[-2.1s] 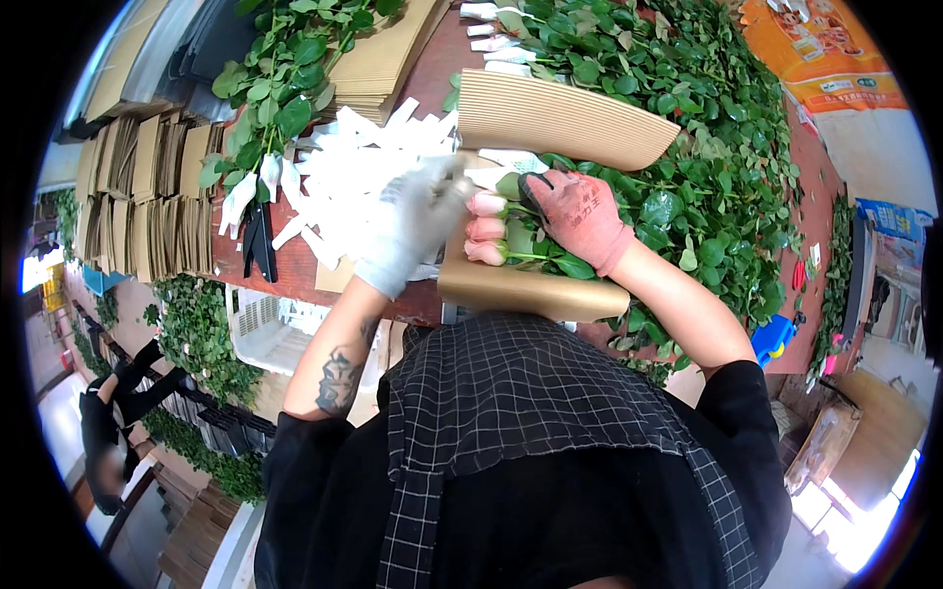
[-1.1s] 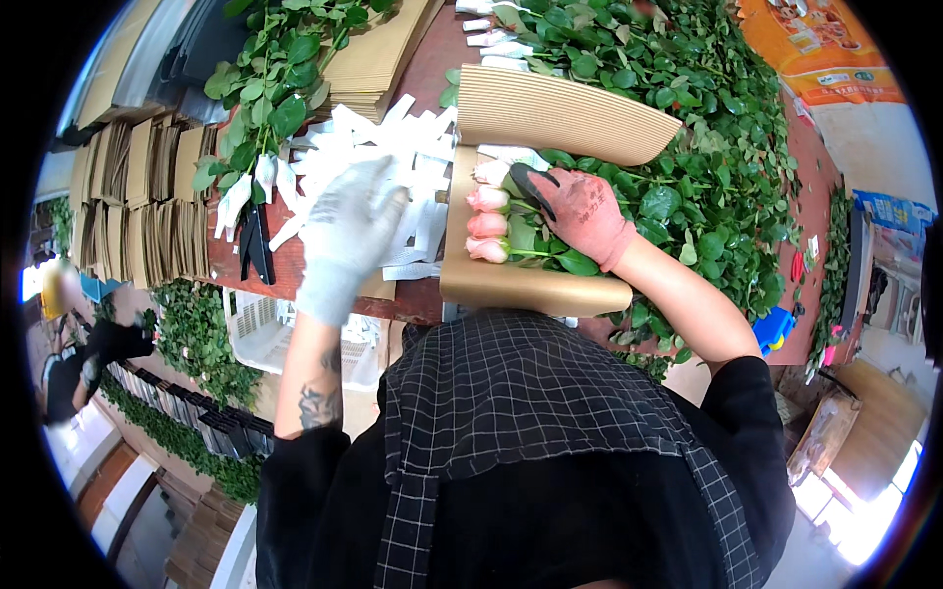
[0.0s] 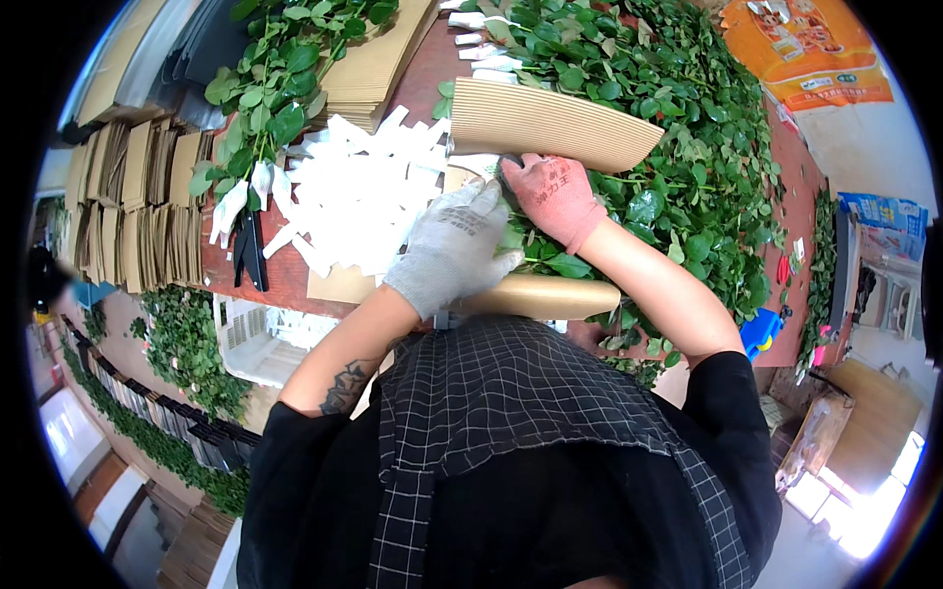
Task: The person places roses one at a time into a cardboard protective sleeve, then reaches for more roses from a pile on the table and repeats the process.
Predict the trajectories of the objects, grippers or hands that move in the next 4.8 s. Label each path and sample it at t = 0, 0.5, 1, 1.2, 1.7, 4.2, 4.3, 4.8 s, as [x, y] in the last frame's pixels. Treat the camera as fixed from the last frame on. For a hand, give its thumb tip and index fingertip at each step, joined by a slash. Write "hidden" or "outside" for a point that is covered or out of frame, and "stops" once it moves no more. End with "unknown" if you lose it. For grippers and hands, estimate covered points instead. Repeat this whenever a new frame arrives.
white foam net sleeve: [474, 163] [461, 161] [472, 163] [341, 136] hidden hidden hidden hidden
pale open rose with leafy stem: [501, 166] [492, 165] [502, 167] [487, 167] [486, 163] [820, 264] [815, 243] [864, 403]
left hand: [515, 250]/[498, 202] [443, 160]/[439, 164] [441, 159]/[438, 164] [377, 159]/[372, 166] [507, 251]/[505, 202] [491, 210]/[483, 184] stops
right hand: [524, 182]/[515, 167] [507, 181]/[509, 173] [524, 176]/[522, 168] [517, 176]/[515, 167] [516, 173]/[513, 164] [821, 290]/[837, 280] [815, 271]/[828, 262] [884, 443]/[884, 441]

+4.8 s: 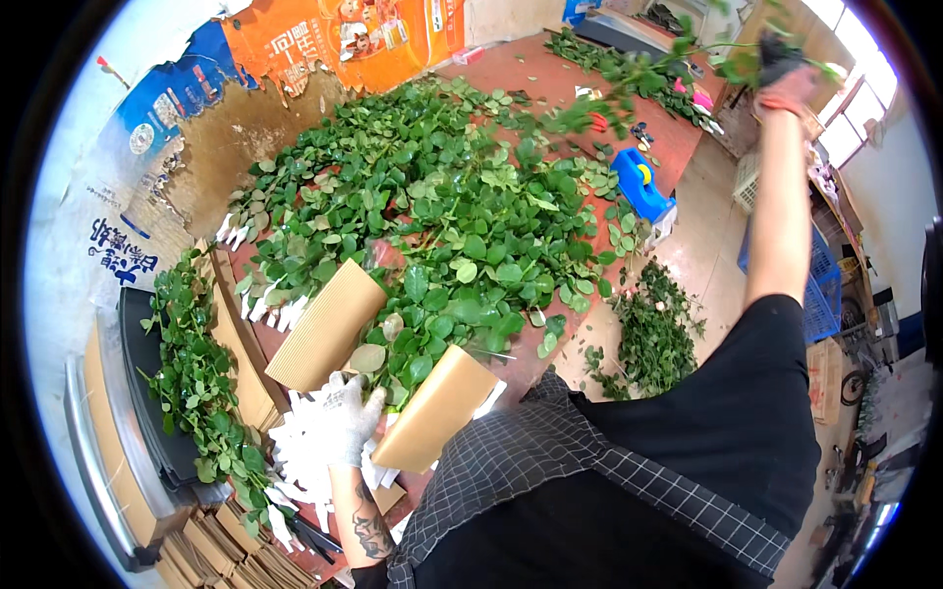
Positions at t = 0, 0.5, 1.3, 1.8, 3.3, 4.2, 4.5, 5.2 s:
bunch of net-capped roses: hidden hidden [249, 207] [249, 207] [249, 165] [268, 236] hidden hidden
pink rose with leafy stem: hidden hidden hidden hidden hidden [314, 277] [269, 123] [254, 104]
white foam net sleeve: hidden hidden hidden hidden hidden hidden [226, 120] [211, 93]
left hand: [376, 394]/[359, 385] [364, 395]/[351, 383] [401, 396]/[378, 386] [403, 400]/[373, 378] [402, 405]/[369, 381] [404, 409]/[371, 386] [402, 403]/[371, 381] [289, 298]/[271, 276]

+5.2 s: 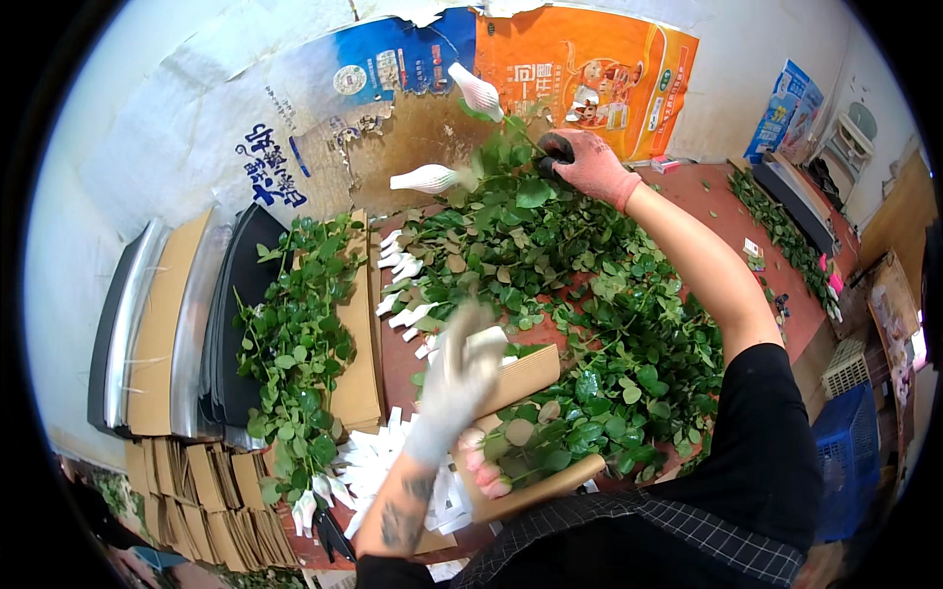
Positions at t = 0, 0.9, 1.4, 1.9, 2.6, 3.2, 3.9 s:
net-capped rose with leafy stem: [471, 181] [398, 241] hidden hidden hidden hidden hidden
pink rose with leafy stem: [516, 133] [843, 161] [619, 325] [533, 399] [499, 412] [484, 417] [483, 420]
white foam net sleeve: [476, 91] hidden [546, 362] [487, 414] [471, 420] [458, 425] [460, 424]
left hand: [502, 355]/[475, 314] [386, 215]/[410, 216] [488, 446]/[478, 438] [521, 465]/[494, 440] [526, 470]/[496, 444] [439, 439]/[439, 440] [453, 427]/[452, 430]
right hand: [549, 162]/[549, 148] [846, 145]/[845, 145] [687, 308]/[657, 300] [583, 398]/[562, 383] [510, 412]/[493, 405] [501, 419]/[487, 412] [501, 420]/[491, 412]

